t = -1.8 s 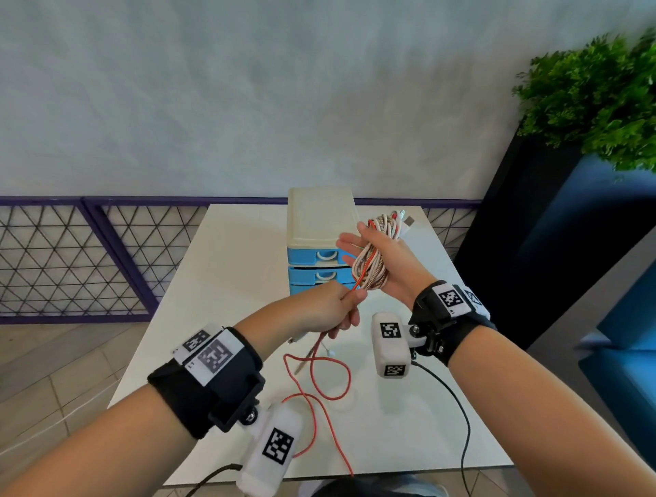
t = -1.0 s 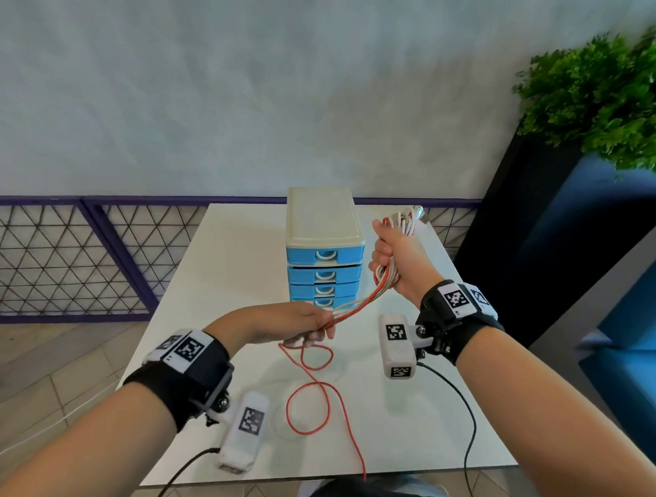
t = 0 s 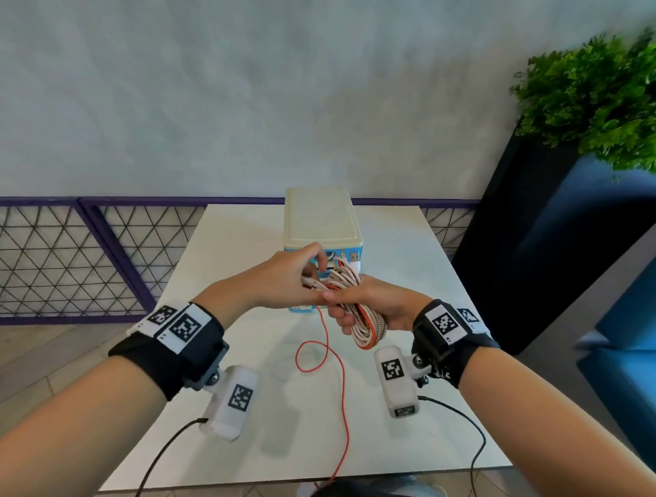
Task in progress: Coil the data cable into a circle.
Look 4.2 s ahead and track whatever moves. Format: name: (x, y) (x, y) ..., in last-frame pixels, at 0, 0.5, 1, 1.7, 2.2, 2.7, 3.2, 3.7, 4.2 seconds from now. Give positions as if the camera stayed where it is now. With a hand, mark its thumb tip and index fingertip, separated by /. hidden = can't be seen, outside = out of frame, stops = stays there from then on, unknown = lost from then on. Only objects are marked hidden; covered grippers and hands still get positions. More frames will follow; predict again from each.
bundle of red and white data cables: (357, 307) (371, 293) (373, 283) (350, 276) (382, 270) (373, 268) (361, 275) (347, 292) (377, 261)
left hand: (334, 295)/(322, 271) (298, 242)/(311, 274) (304, 271)/(307, 293) (344, 268)/(347, 279) (298, 240)/(288, 265) (292, 302)/(291, 304) (315, 247)/(324, 249) (350, 277)/(351, 283) (341, 320)/(354, 337)
right hand: (322, 295)/(322, 299) (339, 280)/(340, 282) (354, 263)/(358, 268) (338, 236)/(327, 258) (367, 248)/(368, 254) (356, 246)/(357, 249) (346, 241)/(340, 255) (325, 258)/(310, 267) (367, 228)/(371, 241)

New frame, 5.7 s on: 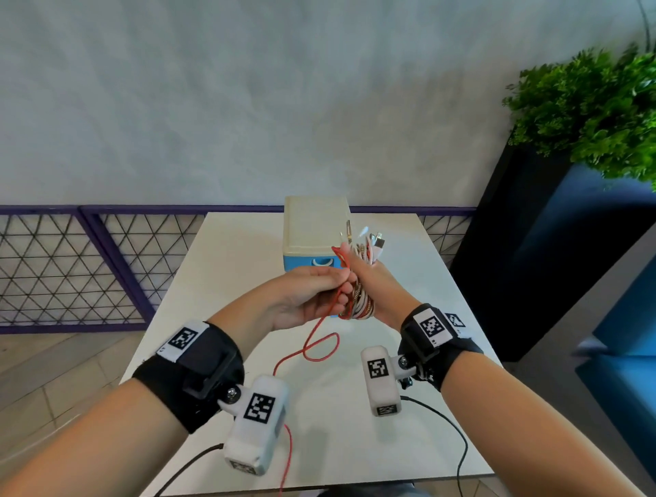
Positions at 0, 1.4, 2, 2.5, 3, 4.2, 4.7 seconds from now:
bundle of red and white data cables: (358, 289) (357, 295) (382, 294) (365, 291) (356, 294) (359, 300) (366, 294)
left hand: (348, 273)/(354, 281) (344, 299)/(322, 273) (308, 281)/(305, 297) (338, 273)/(344, 277) (359, 284)/(352, 295) (336, 278)/(318, 274) (326, 279)/(332, 279)
right hand: (340, 246)/(334, 270) (336, 286)/(332, 284) (363, 281)/(368, 287) (345, 259)/(340, 274) (336, 274)/(338, 281) (336, 284)/(331, 290) (345, 260)/(349, 272)

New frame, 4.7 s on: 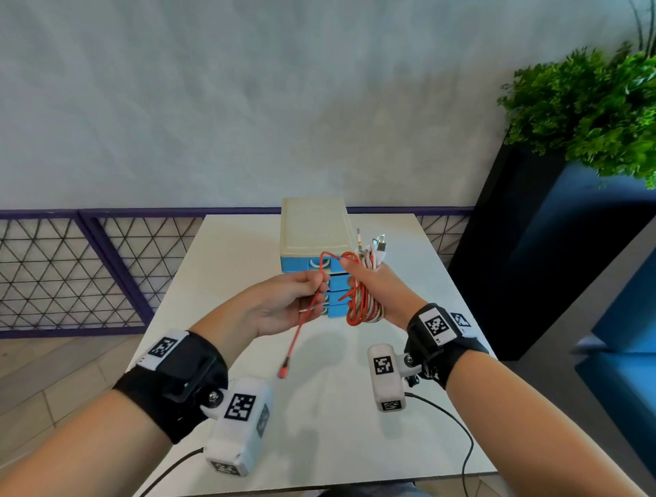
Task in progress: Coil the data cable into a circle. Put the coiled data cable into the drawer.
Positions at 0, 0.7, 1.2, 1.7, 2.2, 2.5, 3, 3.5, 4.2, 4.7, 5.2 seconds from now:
bundle of red and white data cables: (362, 294) (376, 275) (349, 299) (359, 302) (349, 328) (317, 306) (320, 300) (313, 277) (347, 246) (337, 271) (321, 266)
left hand: (322, 280)/(328, 279) (327, 314)/(330, 322) (336, 301)/(330, 277) (314, 304)/(330, 256) (318, 306)/(323, 295) (311, 309)/(317, 300) (330, 313)/(329, 298) (270, 265)/(304, 253) (302, 301)/(305, 253) (292, 267)/(298, 249) (295, 260)/(305, 241)
right hand: (341, 261)/(345, 272) (363, 256)/(368, 258) (325, 267)/(318, 284) (339, 294)/(339, 294) (314, 321)/(313, 319) (316, 341)/(331, 269) (327, 303)/(326, 294) (327, 283)/(324, 270) (362, 266)/(368, 268) (358, 276)/(365, 275) (340, 275)/(349, 276)

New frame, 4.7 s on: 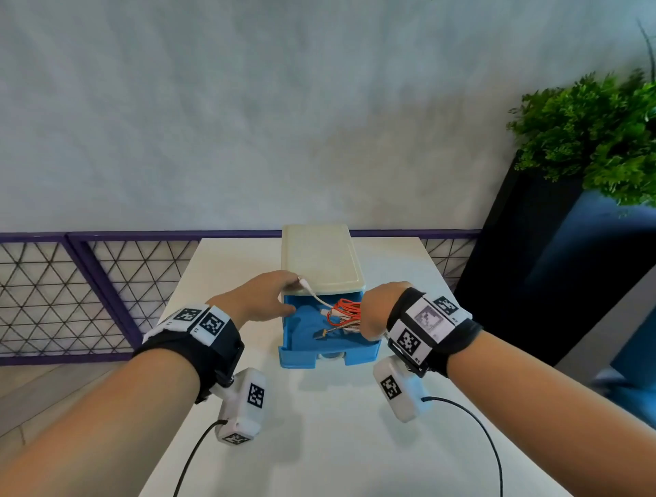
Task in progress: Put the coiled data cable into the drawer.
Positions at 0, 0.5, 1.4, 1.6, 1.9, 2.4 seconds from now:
bundle of red and white data cables: (345, 315) (328, 309) (326, 314) (322, 314) (325, 313) (329, 312)
left hand: (294, 307)/(300, 286) (297, 299)/(308, 277) (286, 305)/(320, 297) (304, 318)/(317, 294) (319, 352)/(315, 279) (317, 356)/(312, 288)
right hand: (369, 321)/(376, 320) (349, 320)/(359, 322) (325, 318)/(334, 311) (344, 337)/(337, 306) (345, 319)/(342, 304) (334, 308)/(343, 307)

